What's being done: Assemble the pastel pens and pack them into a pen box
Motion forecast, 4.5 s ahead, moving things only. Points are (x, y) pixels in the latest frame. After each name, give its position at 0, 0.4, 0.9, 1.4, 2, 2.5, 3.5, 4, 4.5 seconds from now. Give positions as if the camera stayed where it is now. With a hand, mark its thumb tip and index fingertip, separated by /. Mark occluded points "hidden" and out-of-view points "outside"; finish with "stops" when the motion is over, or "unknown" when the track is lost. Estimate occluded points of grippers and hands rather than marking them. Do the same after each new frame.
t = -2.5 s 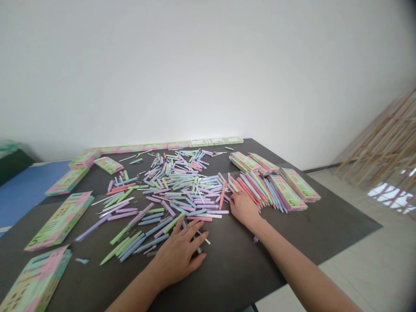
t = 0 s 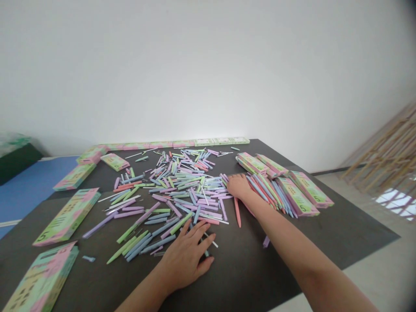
pink and green pen box: (297, 196) (297, 196) (297, 196) (297, 196) (297, 196) (297, 196) (292, 189) (288, 189) (262, 191)
pastel blue pen: hidden hidden hidden hidden hidden hidden (228, 244) (247, 253) (221, 228)
right hand: (228, 182)/(230, 181) (223, 183)/(224, 182) (219, 185)/(220, 183) (228, 185)/(223, 184) (226, 197)/(222, 197) (223, 202)/(221, 201) (294, 202)/(304, 202) (293, 199)/(298, 194) unknown

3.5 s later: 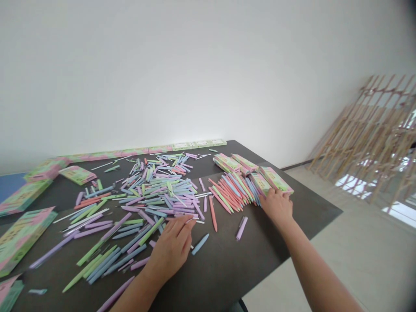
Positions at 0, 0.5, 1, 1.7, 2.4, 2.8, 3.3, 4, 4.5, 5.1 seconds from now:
pink and green pen box: (261, 184) (256, 184) (233, 188) (182, 198) (169, 205) (178, 208) (173, 215) (173, 219) (171, 218) (170, 217)
coral pink pens: (213, 213) (213, 213) (213, 213) (213, 213) (213, 213) (209, 216) (201, 188) (183, 196) (179, 200) (177, 205)
pastel blue pen: (200, 244) (220, 249) (196, 230) (191, 229) (185, 227) stops
left hand: (189, 232)/(199, 223) (215, 261)/(223, 253) (191, 233)/(194, 231) (176, 223)/(166, 205) (176, 220)/(163, 201) (174, 222)/(168, 200) (160, 229)/(164, 204) (163, 234)/(163, 210) (162, 233)/(161, 210) (163, 231)/(160, 209)
right hand: (263, 195)/(271, 194) (261, 192)/(265, 188) unknown

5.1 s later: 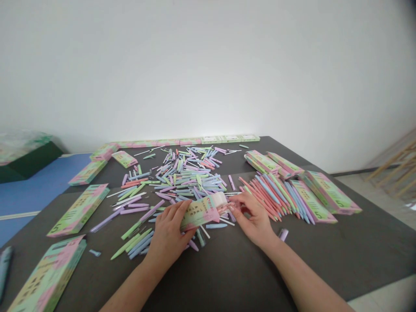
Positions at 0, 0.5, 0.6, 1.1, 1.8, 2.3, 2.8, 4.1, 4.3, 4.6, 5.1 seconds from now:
coral pink pens: hidden hidden hidden hidden hidden (238, 181) (244, 187) (235, 201) (231, 202) (225, 203) hidden
right hand: (231, 209)/(228, 204) (228, 212)/(220, 208) (228, 213)/(219, 209) (252, 190)/(249, 188) (255, 194)/(258, 196) (247, 191)/(246, 194) (235, 203)/(235, 201) (239, 201)/(244, 186) (244, 198)/(240, 191) (235, 205)/(233, 198) (228, 211)/(220, 203)

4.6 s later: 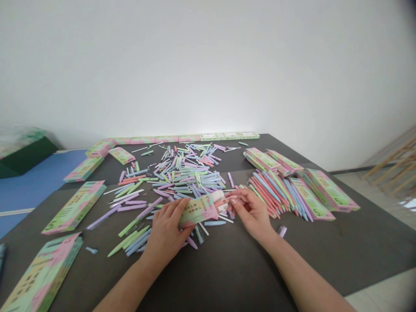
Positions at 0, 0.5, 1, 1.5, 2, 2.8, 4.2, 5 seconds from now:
coral pink pens: hidden hidden hidden hidden hidden (245, 194) (226, 200) hidden
right hand: (234, 202)/(232, 196) (226, 208)/(219, 201) (236, 199)/(229, 196) (253, 192)/(254, 196) (249, 192)/(254, 198) (256, 186)/(261, 172) (236, 203)/(234, 195) (228, 207)/(218, 202)

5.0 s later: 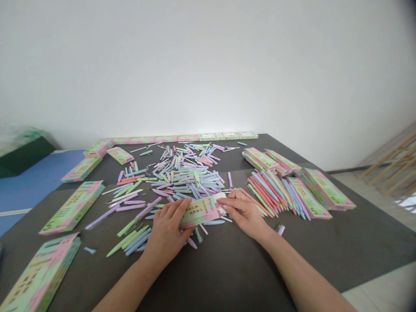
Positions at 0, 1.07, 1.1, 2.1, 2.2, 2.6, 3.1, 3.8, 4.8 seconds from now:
coral pink pens: hidden hidden hidden (254, 183) (257, 191) (249, 191) (239, 192) (224, 198) hidden
right hand: (226, 207)/(217, 202) (249, 190)/(248, 192) (247, 191)/(248, 193) (254, 187)/(253, 183) (255, 185)/(254, 185) (259, 186)/(262, 176) (249, 192)/(259, 180) (236, 200)/(230, 193) (226, 209)/(218, 204)

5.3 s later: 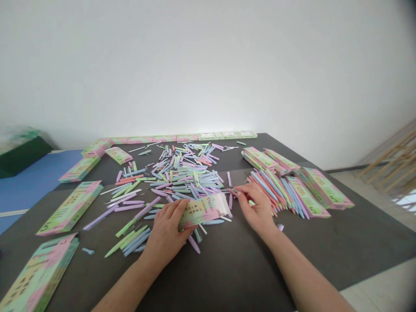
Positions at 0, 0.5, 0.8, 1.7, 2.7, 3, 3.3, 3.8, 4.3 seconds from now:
right hand: (240, 195)/(234, 190) (260, 189)/(261, 191) (260, 190)/(261, 193) (255, 193)/(255, 192) (250, 195)/(247, 190) (246, 196)/(244, 190) (246, 196)/(245, 190) (245, 198)/(244, 191) (247, 200)/(247, 193)

